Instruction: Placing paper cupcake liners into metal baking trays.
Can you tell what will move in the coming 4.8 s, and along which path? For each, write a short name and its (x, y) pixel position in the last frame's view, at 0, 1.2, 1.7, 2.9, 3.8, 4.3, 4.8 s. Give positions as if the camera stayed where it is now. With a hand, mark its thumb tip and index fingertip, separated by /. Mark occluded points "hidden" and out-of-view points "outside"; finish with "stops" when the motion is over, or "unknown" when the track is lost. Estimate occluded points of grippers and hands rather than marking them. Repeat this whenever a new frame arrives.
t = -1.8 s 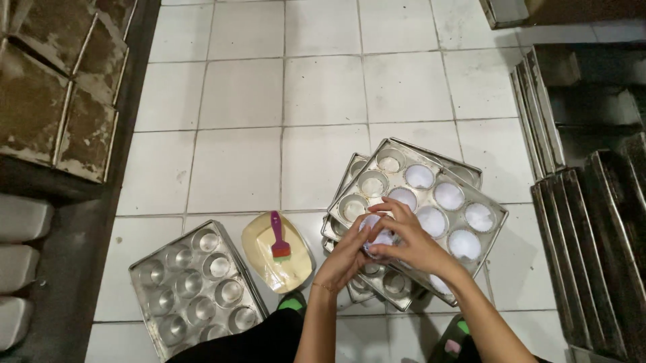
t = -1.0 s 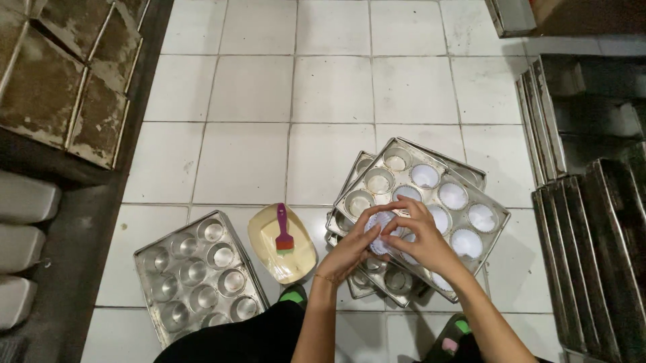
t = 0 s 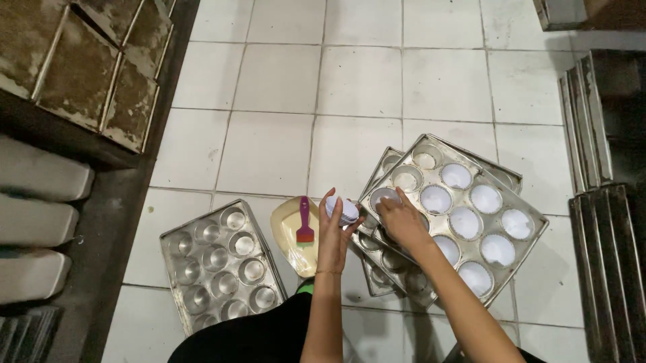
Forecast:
stack of white paper cupcake liners: (341, 210) (383, 228) (330, 208) (383, 233) (383, 225) (385, 229) (390, 225)
white paper cupcake liner: hidden (395, 217) (411, 176) (395, 172) stops
white paper cupcake liner: hidden hidden hidden hidden (396, 215) (412, 205) (420, 197)
left hand: (338, 199)/(334, 188) (390, 228)/(390, 207) (332, 199)/(326, 191) (377, 221)/(386, 204) (387, 219)/(388, 204) (391, 215)/(395, 208) (409, 226)/(402, 210)
right hand: (387, 215)/(379, 207) (403, 230)/(407, 227) (415, 190)/(415, 182) (381, 246)/(378, 228) (397, 229)/(397, 224) (410, 226)/(410, 219) (427, 206)/(427, 202)

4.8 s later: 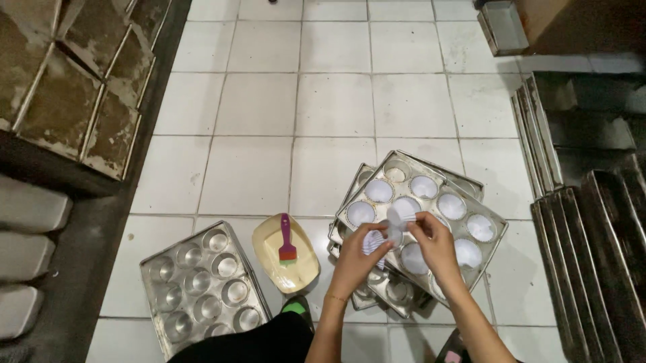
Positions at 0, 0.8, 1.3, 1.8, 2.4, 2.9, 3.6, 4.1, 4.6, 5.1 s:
stack of white paper cupcake liners: (374, 244) (320, 230) (318, 228) (328, 230) (344, 234) (378, 243) (376, 256) (403, 257) (383, 265) (388, 260)
twelve-cup metal muffin tray: (420, 228) (420, 228) (413, 225) (408, 230) (523, 257) (507, 310) (484, 316) (491, 312) stops
white paper cupcake liner: (401, 215) (525, 276) stops
left hand: (392, 244)/(385, 229) (310, 216)/(313, 213) (305, 216)/(311, 212) (310, 215)/(319, 211) (326, 220)/(335, 219) (363, 226)/(367, 222) (365, 237)/(375, 241) (394, 236)/(409, 241) (373, 246)/(388, 249) (377, 242)/(391, 247)
right hand: (408, 223)/(408, 220) (419, 187)/(414, 173) (474, 252)/(484, 260) (461, 275)/(457, 277) (508, 335)/(507, 328) (476, 362)/(474, 358) outside (497, 312)/(514, 306) (491, 273)/(512, 277) (527, 308)/(525, 300)

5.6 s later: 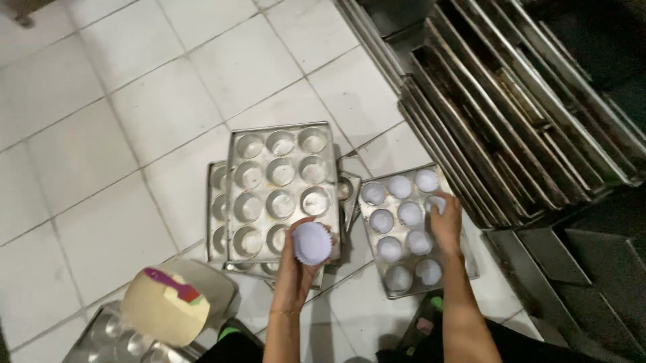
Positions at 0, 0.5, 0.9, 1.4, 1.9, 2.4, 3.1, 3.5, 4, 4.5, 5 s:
stack of white paper cupcake liners: (311, 243) (324, 285) (307, 285) (272, 270) (290, 276) (277, 273) (288, 269) (280, 271) (290, 269) (250, 262) (288, 285)
white paper cupcake liner: hidden hidden hidden hidden hidden (284, 261) (297, 249) (305, 245) (311, 238) (328, 226) (318, 236)
left hand: (279, 231)/(306, 220) (309, 252)/(331, 244) (291, 260)/(313, 252) (260, 263)/(275, 244) (279, 266)/(295, 250) (278, 267)/(285, 245) (291, 256)/(294, 245) (300, 271)/(292, 250) (309, 272)/(297, 250) (219, 257)/(245, 242) (270, 263)/(277, 235)
right hand: (430, 207)/(433, 195) (307, 317)/(308, 284) (296, 309)/(298, 283) (290, 285)/(291, 269) (286, 300)/(287, 268) (297, 274)/(301, 265) (295, 274)/(299, 266) (308, 254)/(311, 243) (311, 247)/(316, 234) (338, 243)/(327, 237) (284, 298)/(286, 278)

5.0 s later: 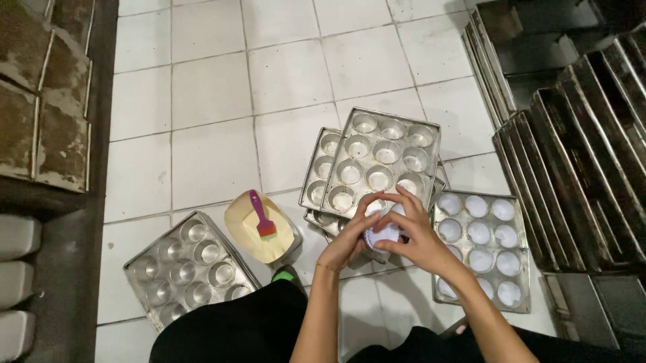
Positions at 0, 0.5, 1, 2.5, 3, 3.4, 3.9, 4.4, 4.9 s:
stack of white paper cupcake liners: (383, 236) (379, 237) (372, 225) (367, 220) (370, 226) (370, 228) (344, 212) stops
white paper cupcake liner: hidden hidden (390, 215) (388, 192) (397, 204) (403, 209) (426, 173) (408, 185) (405, 183)
left hand: (375, 212)/(381, 194) (376, 215)/(375, 189) (381, 228)/(372, 185) (377, 206)/(375, 194) (388, 219)/(387, 203) (386, 221)/(392, 211) (348, 194)/(348, 183) (338, 195)/(340, 188) (328, 190)/(333, 189)
right hand: (378, 243)/(384, 229) (382, 240)/(385, 233) (395, 220)/(393, 220) (391, 217)/(386, 207) (393, 214)/(399, 206) (399, 220)/(400, 215) (425, 193)/(419, 183) (408, 205)/(402, 195) (411, 238)/(397, 221)

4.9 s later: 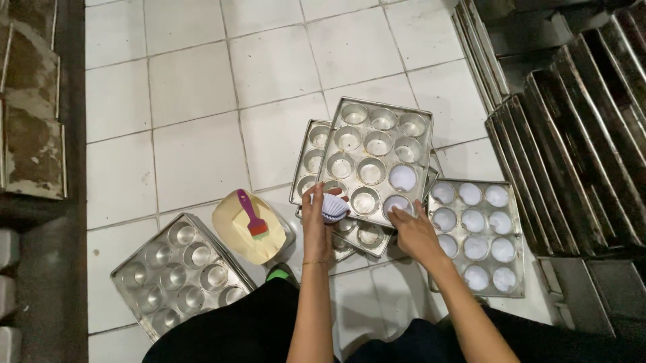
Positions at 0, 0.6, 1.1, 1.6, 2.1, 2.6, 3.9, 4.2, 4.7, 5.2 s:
stack of white paper cupcake liners: (332, 208) (369, 235) (370, 236) (365, 232) (363, 225) (329, 211) (359, 232) (356, 234) (350, 223) (316, 213)
white paper cupcake liner: hidden hidden hidden hidden (371, 215) (391, 198) (349, 199) stops
white paper cupcake liner: hidden hidden hidden hidden hidden hidden hidden hidden (364, 205) (371, 172)
left hand: (317, 186)/(322, 184) (372, 210)/(371, 187) (372, 216)/(364, 178) (368, 215)/(363, 177) (375, 223)/(374, 184) (340, 199)/(340, 195) (357, 212)/(341, 181) (356, 214)/(343, 181) (357, 221)/(335, 176) (315, 201)/(294, 195)
right hand: (406, 230)/(390, 213) (367, 239)/(367, 221) (367, 240)/(366, 221) (371, 238)/(374, 231) (377, 225)/(378, 218) (390, 201)/(395, 198) (351, 237)/(351, 222) (355, 237)/(355, 228) (370, 217)/(368, 211) (377, 185)/(368, 179)

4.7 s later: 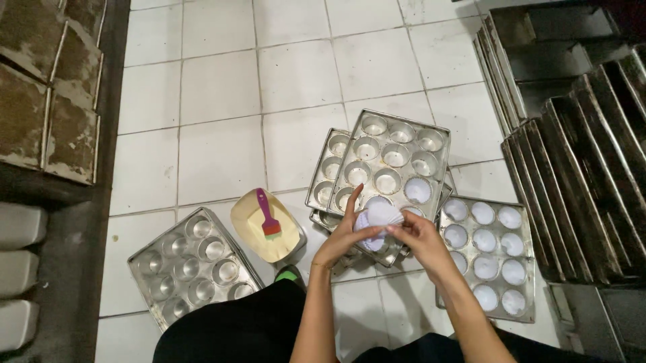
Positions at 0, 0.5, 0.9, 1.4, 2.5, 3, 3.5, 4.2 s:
stack of white paper cupcake liners: (369, 232) (336, 219) (361, 224) (379, 225) (375, 238) (380, 243) (377, 243) (363, 232)
white paper cupcake liner: (386, 216) (393, 185) (385, 196) (402, 207) (408, 211) (412, 224) (407, 232) (390, 211)
left hand: (378, 231)/(359, 185) (336, 207)/(315, 199) (361, 210)/(363, 205) (395, 223)/(387, 199) (390, 228)/(397, 218) (399, 234)/(400, 227) (394, 228)/(393, 230) (373, 216)/(378, 218)
right hand: (391, 228)/(389, 222) (398, 198)/(390, 191) (386, 213)/(380, 204) (397, 208)/(401, 201) (406, 227)/(409, 215) (402, 237)/(412, 227) (402, 240)/(405, 231) (392, 221)/(396, 214)

